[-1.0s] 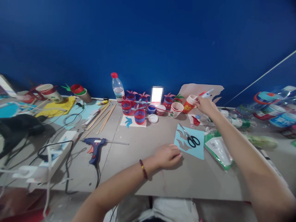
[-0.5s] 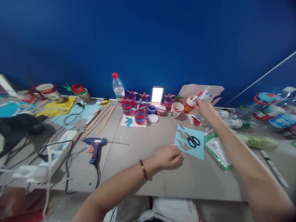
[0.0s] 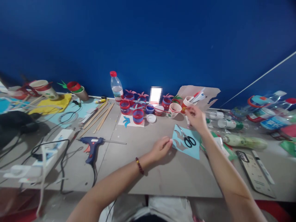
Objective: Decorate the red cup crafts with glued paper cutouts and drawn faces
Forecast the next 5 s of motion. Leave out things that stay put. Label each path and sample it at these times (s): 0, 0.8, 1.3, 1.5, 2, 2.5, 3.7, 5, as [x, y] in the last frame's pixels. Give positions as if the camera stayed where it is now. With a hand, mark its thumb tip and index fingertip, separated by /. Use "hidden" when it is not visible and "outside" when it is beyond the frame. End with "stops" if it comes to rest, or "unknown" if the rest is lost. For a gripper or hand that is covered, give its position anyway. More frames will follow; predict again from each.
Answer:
black-handled scissors: [187, 139] [187, 139] [187, 139] [187, 139] [187, 139] [187, 139] [169, 130] [167, 133]
small red paper piece: [186, 108] [160, 130] [162, 130] [161, 130] [163, 130] [162, 131] hidden [158, 135]
left hand: [173, 142]/[172, 150] [161, 128]/[160, 134] [164, 129]/[162, 136] stops
right hand: [185, 111]/[185, 106] [161, 131]/[157, 129] [163, 130]/[161, 130] [163, 130]/[162, 131] [165, 128]/[164, 131] [188, 140]/[189, 142] [162, 133]/[164, 131] [160, 136]/[161, 137]

